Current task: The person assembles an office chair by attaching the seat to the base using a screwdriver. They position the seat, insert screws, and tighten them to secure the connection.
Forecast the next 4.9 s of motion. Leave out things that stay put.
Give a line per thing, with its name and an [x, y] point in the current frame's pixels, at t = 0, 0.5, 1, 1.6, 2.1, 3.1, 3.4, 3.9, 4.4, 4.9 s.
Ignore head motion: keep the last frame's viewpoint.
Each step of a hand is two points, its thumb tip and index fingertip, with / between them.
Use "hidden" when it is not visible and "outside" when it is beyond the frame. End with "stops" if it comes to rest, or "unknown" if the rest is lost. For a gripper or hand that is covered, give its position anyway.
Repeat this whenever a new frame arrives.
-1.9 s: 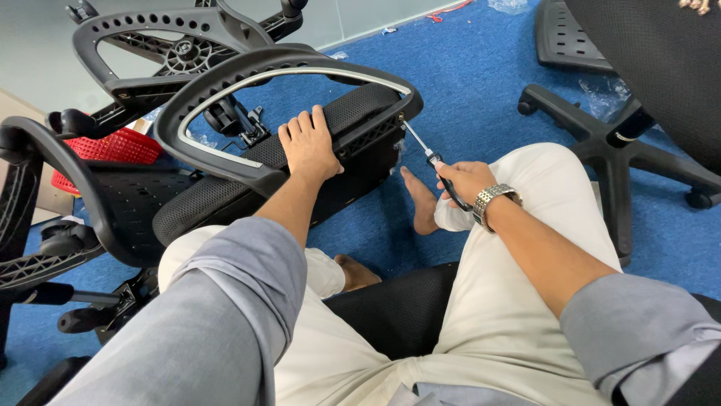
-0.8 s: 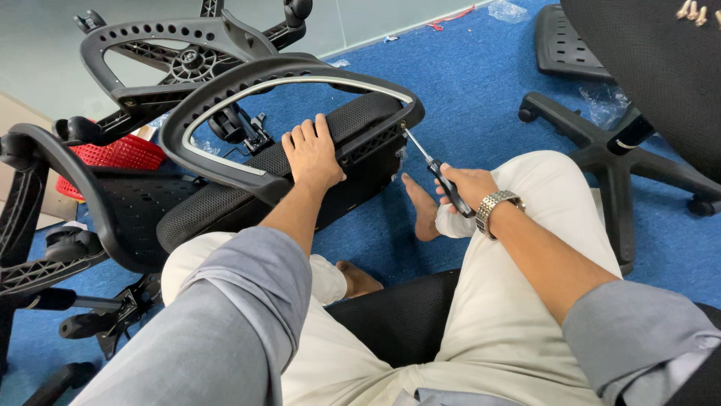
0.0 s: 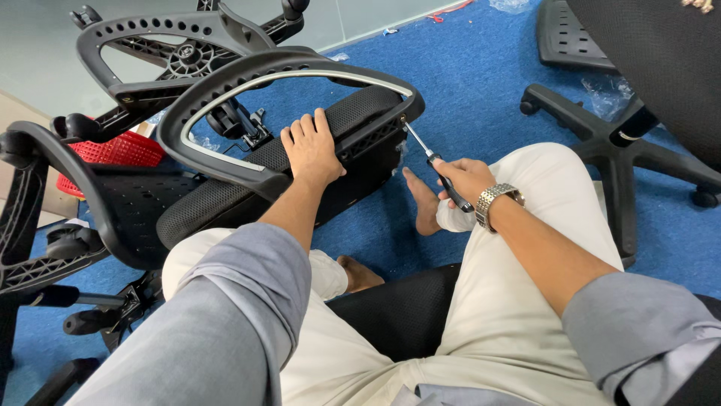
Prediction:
left hand: [343, 172]/[315, 109] [343, 170]/[315, 107] [342, 170]/[315, 107] [339, 169]/[315, 106] [340, 170]/[315, 107] [339, 169]/[315, 107] [340, 169]/[315, 107] [332, 162]/[315, 107] stops

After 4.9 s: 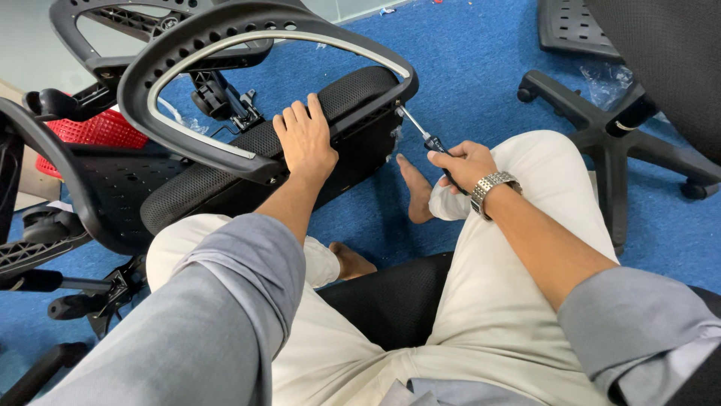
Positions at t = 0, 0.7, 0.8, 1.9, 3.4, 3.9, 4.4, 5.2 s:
black-handled screwdriver: [433, 143] [433, 143] [433, 145] [424, 149] [665, 59] [632, 69] [564, 79] [327, 154]
black mesh chair seat with armrest: [276, 152] [275, 153] [275, 152] [273, 153] [312, 157] stops
brass screw: [399, 104] [398, 102] [399, 100] [412, 93] stops
brass screw: hidden hidden hidden hidden hidden hidden [632, 31] [370, 154]
left hand: [327, 151]/[309, 94] [327, 150]/[309, 93] [326, 150]/[309, 94] [339, 133]/[312, 90] [683, 88]/[667, 79] [650, 96]/[639, 88] [579, 102]/[561, 92] [348, 153]/[350, 155]
right hand: [431, 152]/[441, 162] [434, 152]/[443, 163] [437, 145]/[437, 164] [425, 162]/[428, 171] [703, 49]/[717, 25] [692, 30]/[706, 30] [631, 45]/[635, 47] [380, 157]/[378, 156]

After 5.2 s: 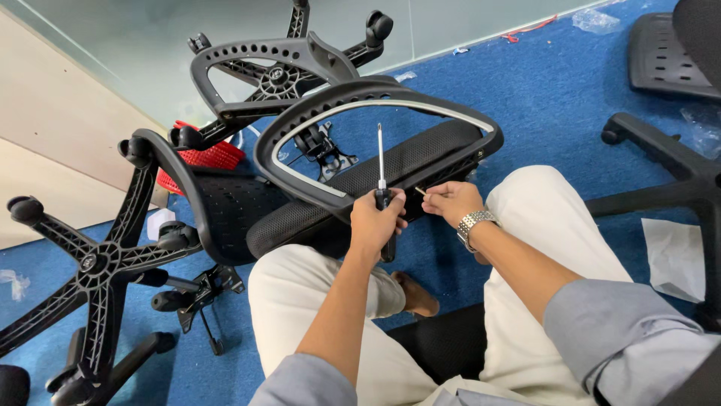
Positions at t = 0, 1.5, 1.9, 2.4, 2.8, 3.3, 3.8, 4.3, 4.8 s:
black-handled screwdriver: [383, 193] [410, 203] [410, 200] [406, 196] [449, 200] [445, 228] stops
black mesh chair seat with armrest: [366, 189] [366, 189] [366, 189] [366, 189] [366, 189] [366, 189] [366, 189] [366, 189] [349, 186]
brass screw: [420, 191] [423, 186] [424, 188] [416, 188] [415, 184] [408, 184] [408, 176] [407, 180] [409, 182]
left hand: [403, 194]/[403, 195] [426, 206]/[427, 205] [423, 203]/[426, 202] [419, 192]/[421, 193] [406, 185]/[410, 194] [407, 176]/[408, 179] [402, 175]/[407, 176] [386, 160]/[380, 170] [381, 199]/[366, 142]
right hand: [429, 195]/[428, 193] [425, 184]/[425, 188] [428, 187]/[424, 195] [432, 194]/[423, 214] [449, 213]/[453, 231] [447, 239]/[451, 251] [444, 234]/[450, 247] [443, 233]/[447, 244] [444, 236]/[449, 251]

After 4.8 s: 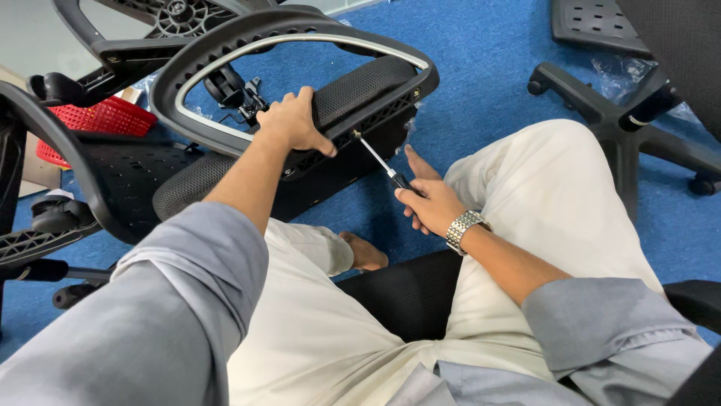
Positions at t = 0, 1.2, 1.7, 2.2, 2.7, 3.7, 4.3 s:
right hand: [397, 190]/[403, 206] [392, 191]/[405, 197] [397, 188]/[405, 195] [398, 179]/[398, 193] [400, 170]/[396, 194] [398, 183]/[396, 197] [394, 180]/[388, 199]

